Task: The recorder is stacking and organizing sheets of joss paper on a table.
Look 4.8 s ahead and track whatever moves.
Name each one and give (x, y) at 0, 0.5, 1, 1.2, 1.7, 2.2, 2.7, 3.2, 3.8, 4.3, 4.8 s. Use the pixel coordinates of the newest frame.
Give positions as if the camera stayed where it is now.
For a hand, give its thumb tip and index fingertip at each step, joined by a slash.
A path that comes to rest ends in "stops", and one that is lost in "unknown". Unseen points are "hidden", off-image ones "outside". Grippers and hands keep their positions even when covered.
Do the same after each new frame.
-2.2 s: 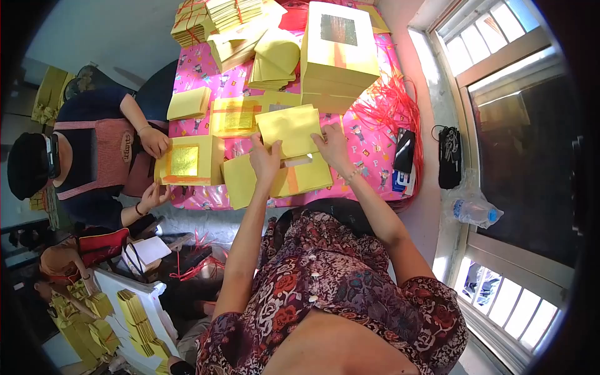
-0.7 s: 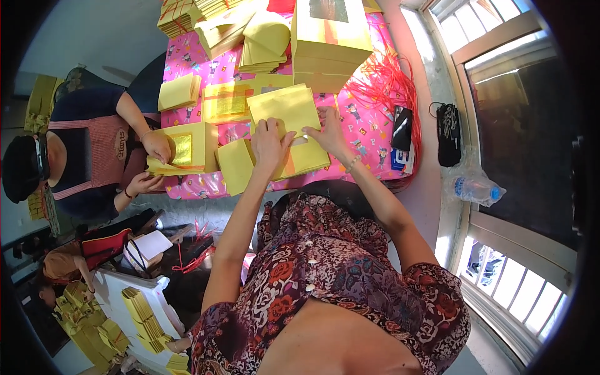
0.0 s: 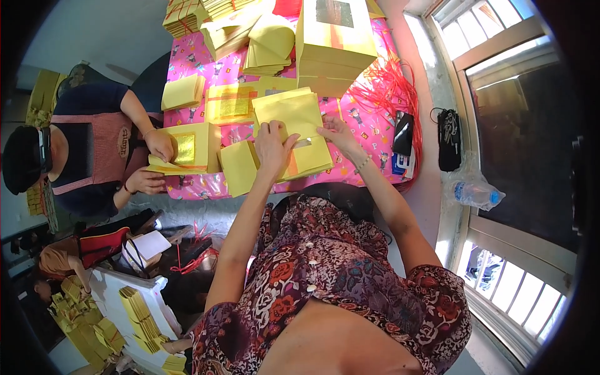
yellow joss paper with silver foil: (289, 117) (285, 118) (286, 115) (285, 115) (283, 113) (347, 109) (352, 139) stops
folded yellow joss paper with orange print: (239, 168) (239, 168) (239, 168) (239, 168) (239, 168) (239, 168) (239, 168) (239, 168) (239, 168) (222, 167) (240, 169)
left hand: (296, 136)/(280, 127) (284, 139)/(273, 128) (273, 144)/(269, 132) (270, 143)/(266, 132) (288, 151)/(286, 143) (278, 158)/(277, 150) (252, 186)/(251, 180) (240, 199)/(232, 185) (232, 191)/(228, 181) (214, 187)/(215, 181) (237, 195)/(235, 184)
right hand: (316, 130)/(319, 121) (304, 134)/(317, 119) (309, 131)/(316, 119) (312, 130)/(316, 120) (313, 130)/(319, 124) (374, 121)/(372, 120) (367, 128)/(373, 122) (300, 178)/(291, 166) stops

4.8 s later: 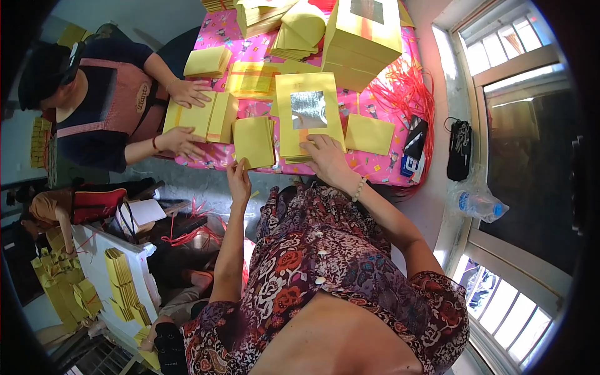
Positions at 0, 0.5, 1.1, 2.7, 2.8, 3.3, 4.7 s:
left hand: (244, 170)/(244, 158) (294, 154)/(294, 138) (300, 149)/(298, 145) (299, 145)/(296, 142) (299, 145)/(296, 140) (292, 137)/(298, 130) (291, 121)/(276, 105)
right hand: (310, 164)/(304, 145) (335, 154)/(331, 136) (332, 144)/(335, 141) (333, 144)/(334, 138) (334, 143)/(334, 135) (332, 143)/(329, 128) (330, 122)/(339, 122)

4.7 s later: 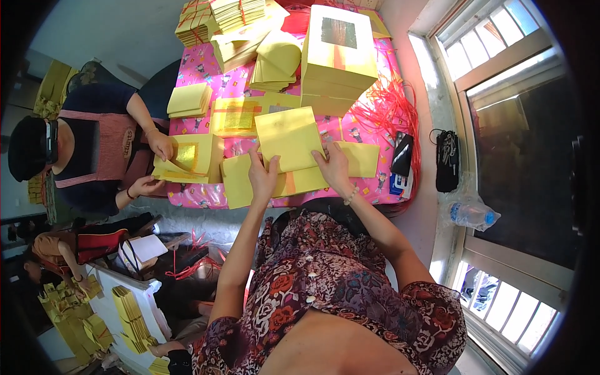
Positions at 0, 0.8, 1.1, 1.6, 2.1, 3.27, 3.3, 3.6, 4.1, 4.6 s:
left hand: (276, 157)/(259, 142) (276, 156)/(266, 150) (276, 156)/(266, 150) (276, 155)/(265, 150) (276, 154)/(268, 146) (295, 164)/(282, 151) (295, 163)/(283, 150) (295, 164)/(283, 150) (281, 168)/(277, 153) (272, 172)/(275, 156)
right hand: (314, 153)/(323, 151) (316, 149)/(325, 154) (316, 149)/(325, 154) (316, 149)/(324, 153) (316, 149)/(325, 153) (307, 165)/(315, 163) (307, 165)/(315, 163) (304, 165)/(313, 162) (312, 164)/(318, 161) (311, 164)/(317, 162)

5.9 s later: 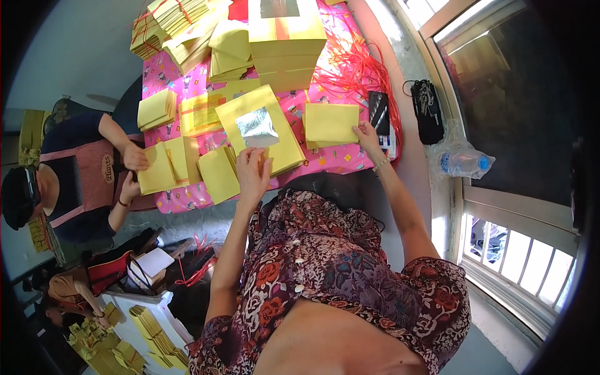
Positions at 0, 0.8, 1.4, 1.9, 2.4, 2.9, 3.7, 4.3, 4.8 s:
left hand: (269, 161)/(263, 150) (267, 162)/(262, 151) (267, 177)/(259, 162) (266, 176)/(261, 167) (260, 167)/(257, 162) (262, 160)/(257, 146) (251, 145)/(242, 138) (250, 143)/(230, 135) (250, 141)/(231, 135)
right hand: (352, 126)/(353, 125) (345, 126)/(349, 122) (299, 163)/(298, 147) (292, 160)/(296, 154) (291, 158)/(291, 150) (297, 147)/(293, 141) (285, 125)/(290, 125) (287, 126)/(295, 125) (285, 125)/(296, 124)

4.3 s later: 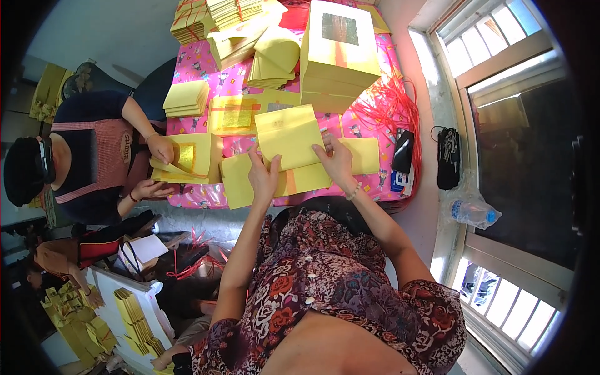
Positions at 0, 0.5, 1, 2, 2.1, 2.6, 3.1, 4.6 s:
left hand: (277, 156)/(258, 143) (276, 154)/(259, 144) (276, 153)/(264, 147) (286, 154)/(280, 149) (291, 157)/(283, 150) (295, 160)/(283, 149) (286, 163)/(272, 151) (270, 151)/(256, 143)
right hand: (315, 146)/(323, 147) (313, 146)/(323, 147) (312, 145)/(323, 146) (312, 144)/(323, 145) (312, 145)/(323, 145) (303, 160)/(311, 156) (306, 161)/(314, 159) (308, 158)/(307, 145)

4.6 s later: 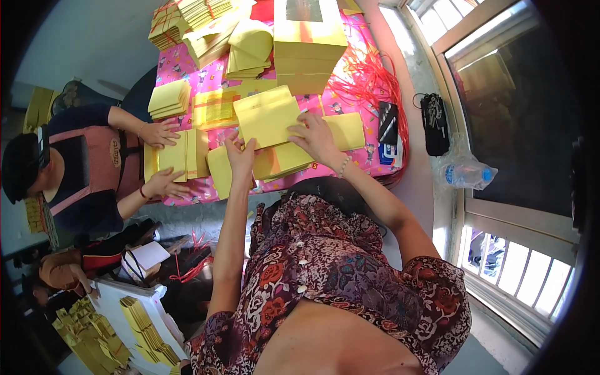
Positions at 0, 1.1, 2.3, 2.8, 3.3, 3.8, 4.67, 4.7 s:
yellow joss paper with silver foil: (269, 117) (339, 131) stops
left hand: (254, 137)/(240, 131) (273, 158)/(270, 148) (273, 179)/(269, 159) (274, 178)/(269, 160) (274, 176)/(269, 162) (273, 173)/(270, 165) (270, 169)/(268, 163) (270, 168)/(268, 164)
right hand: (292, 140)/(290, 126) (361, 135)/(362, 130) (308, 167)/(306, 151) (304, 161)/(308, 155) (306, 164)/(308, 152) (304, 158)/(306, 155) stops

